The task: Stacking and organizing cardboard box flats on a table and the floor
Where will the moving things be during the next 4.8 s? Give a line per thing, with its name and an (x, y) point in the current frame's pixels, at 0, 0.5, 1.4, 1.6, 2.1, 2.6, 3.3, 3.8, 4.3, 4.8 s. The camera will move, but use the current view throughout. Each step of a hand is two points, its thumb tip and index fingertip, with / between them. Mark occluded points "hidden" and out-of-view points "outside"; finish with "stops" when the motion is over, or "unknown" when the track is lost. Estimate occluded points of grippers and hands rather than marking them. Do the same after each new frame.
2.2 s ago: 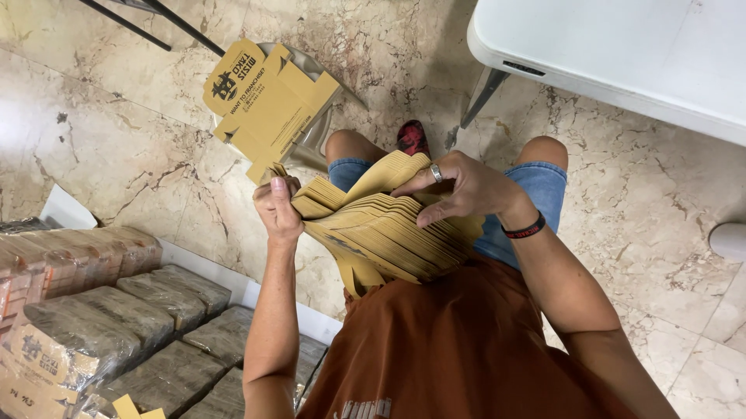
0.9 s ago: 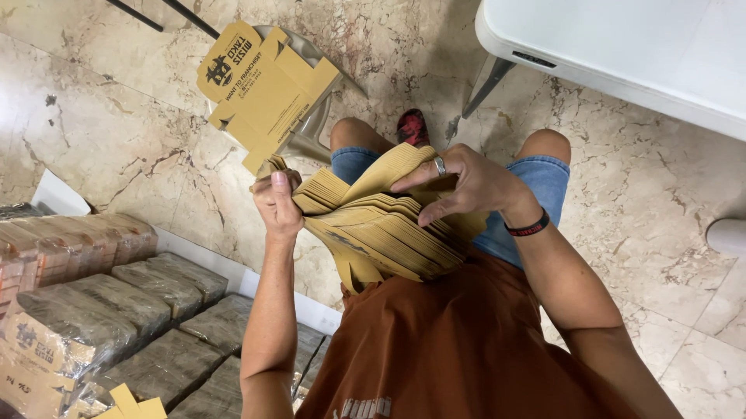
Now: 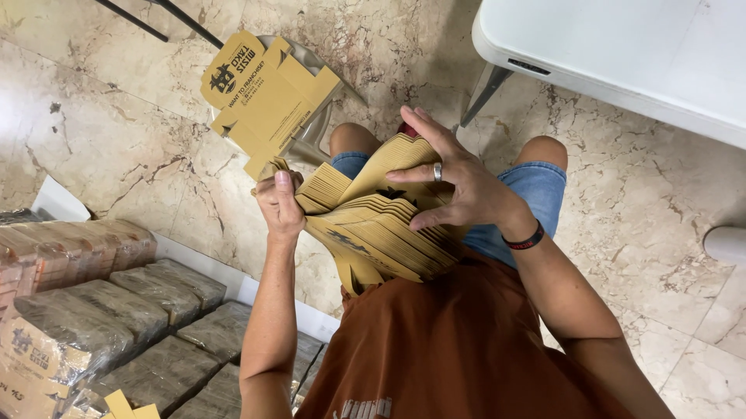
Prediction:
bundle of yellow cardboard box flats: (375, 214) (372, 215) (368, 219) (370, 219) (367, 218) (359, 220) stops
left hand: (279, 176)/(300, 205) (277, 178)/(298, 207) (282, 180)/(284, 213) (281, 181)/(282, 212) (284, 177)/(289, 212) stops
right hand: (407, 235)/(389, 181) (405, 232)/(385, 182) (402, 237)/(376, 189) (403, 233)/(377, 189) (395, 184)/(370, 181) (397, 241)/(371, 196) (398, 230)/(374, 195) (391, 238)/(366, 201) (392, 239)/(367, 199) (384, 197)/(365, 186)

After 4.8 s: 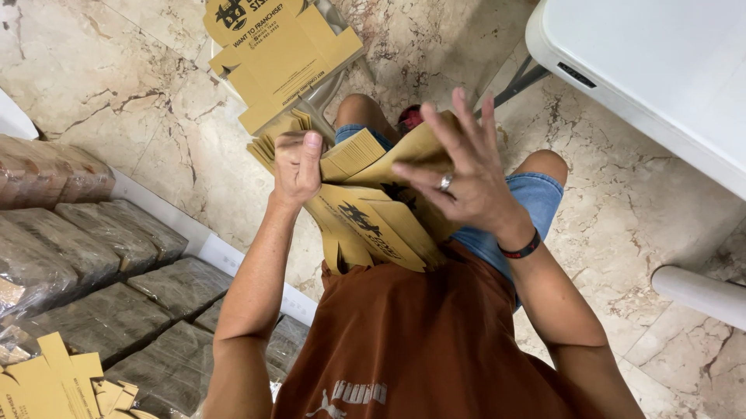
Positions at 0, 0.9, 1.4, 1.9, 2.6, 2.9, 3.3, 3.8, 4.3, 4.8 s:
right hand: (406, 175)/(397, 158) (395, 232)/(383, 176) (404, 226)/(385, 178) (403, 197)/(388, 174) (396, 234)/(380, 176) (400, 228)/(381, 177) (401, 225)/(381, 179) (406, 214)/(375, 181) (398, 232)/(376, 184) (398, 229)/(377, 186)

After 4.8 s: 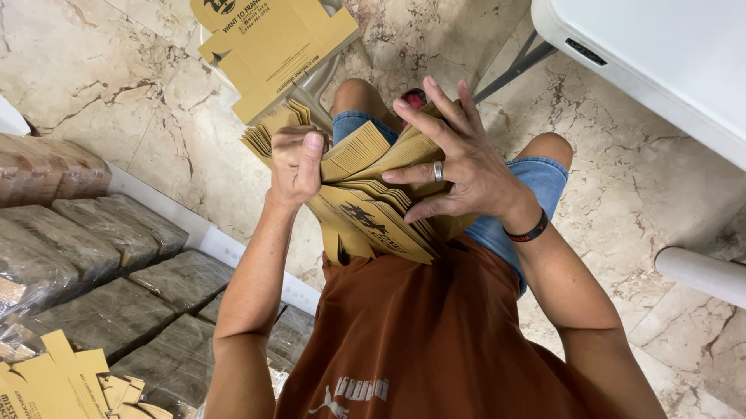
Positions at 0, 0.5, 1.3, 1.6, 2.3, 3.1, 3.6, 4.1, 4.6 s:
left hand: (315, 134)/(299, 166) (321, 134)/(304, 166) (324, 139)/(305, 167) (323, 142)/(305, 167) (323, 148)/(306, 175) (319, 172)/(313, 190) (324, 151)/(309, 178) (327, 155)/(312, 178) (325, 161)/(311, 181)
right hand: (401, 221)/(378, 177) (403, 193)/(378, 180) (402, 228)/(380, 188) (402, 225)/(380, 187) (404, 229)/(380, 192) (406, 240)/(380, 209) (401, 215)/(378, 199) (403, 242)/(376, 198) (402, 239)/(378, 202)

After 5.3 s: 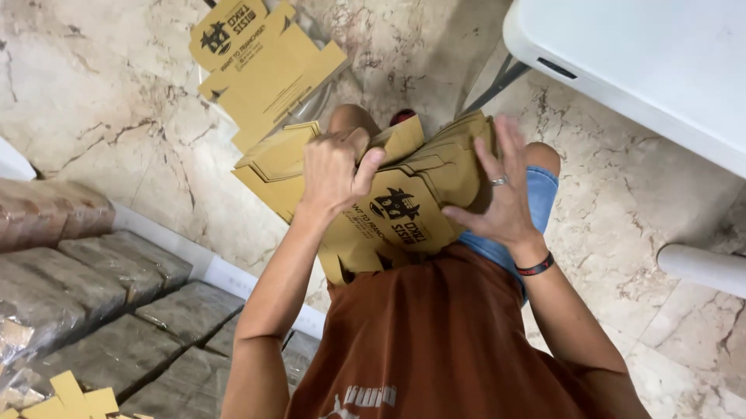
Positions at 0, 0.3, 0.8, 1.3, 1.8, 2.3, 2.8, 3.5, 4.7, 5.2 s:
bundle of yellow cardboard box flats: (375, 192) (372, 191) (383, 187) (402, 190) (430, 181) (522, 160) (590, 131) (734, 70) outside outside
left hand: (382, 151)/(355, 162) (413, 109)/(391, 125) (389, 116)/(389, 97) (357, 171)/(350, 167) (399, 193)/(405, 167) (369, 190)/(382, 171) (395, 197)/(388, 193) (395, 208)/(390, 204) outside outside
right hand: (435, 208)/(470, 133) (410, 141)/(436, 57) (394, 70)/(411, 101) (367, 136)/(398, 118) (437, 159)/(457, 135) (572, 164)/(553, 135) unknown

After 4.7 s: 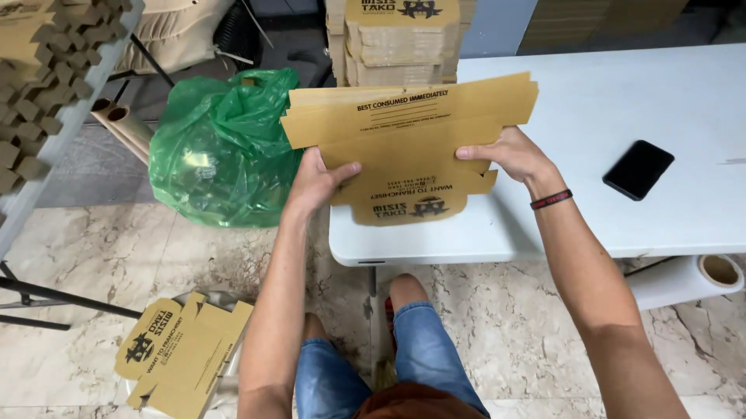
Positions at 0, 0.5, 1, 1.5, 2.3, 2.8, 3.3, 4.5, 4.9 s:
bundle of yellow cardboard box flats: (408, 145) (409, 151) (418, 154) (317, 180) (179, 346) (185, 349) (175, 346) (182, 346) (161, 343)
left hand: (366, 167)/(355, 144) (367, 191)/(333, 147) (354, 202)/(332, 161) (256, 271)/(242, 239) (162, 399)/(156, 401) (173, 401)/(162, 405) (127, 343)/(107, 349) (142, 309)/(144, 334) (108, 368)/(85, 368)
right hand: (449, 159)/(458, 119) (463, 166)/(489, 130) (470, 171)/(490, 142) (362, 179)/(355, 159) (196, 308)/(200, 297) (195, 313)/(198, 297) (208, 324)/(218, 336) (233, 369)/(235, 360) (251, 370)/(250, 373)

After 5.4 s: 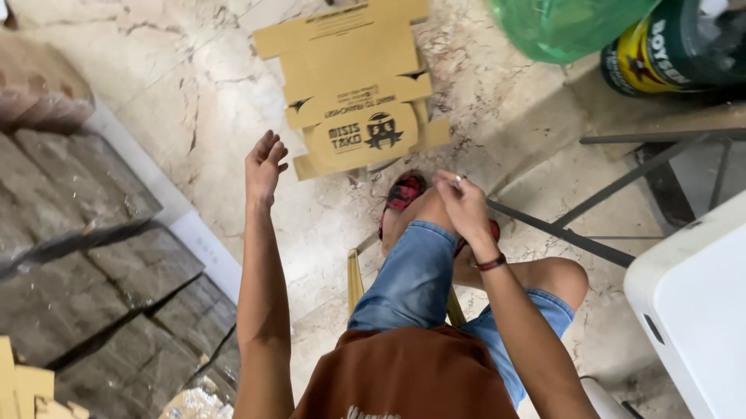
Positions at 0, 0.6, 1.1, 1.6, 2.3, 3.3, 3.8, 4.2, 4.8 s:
left hand: (278, 143)/(269, 133) (283, 154)/(254, 132) (479, 214)/(498, 191) outside outside unknown
right hand: (437, 181)/(435, 171) (448, 209)/(452, 216) (521, 345)/(502, 344) outside outside outside outside outside unknown

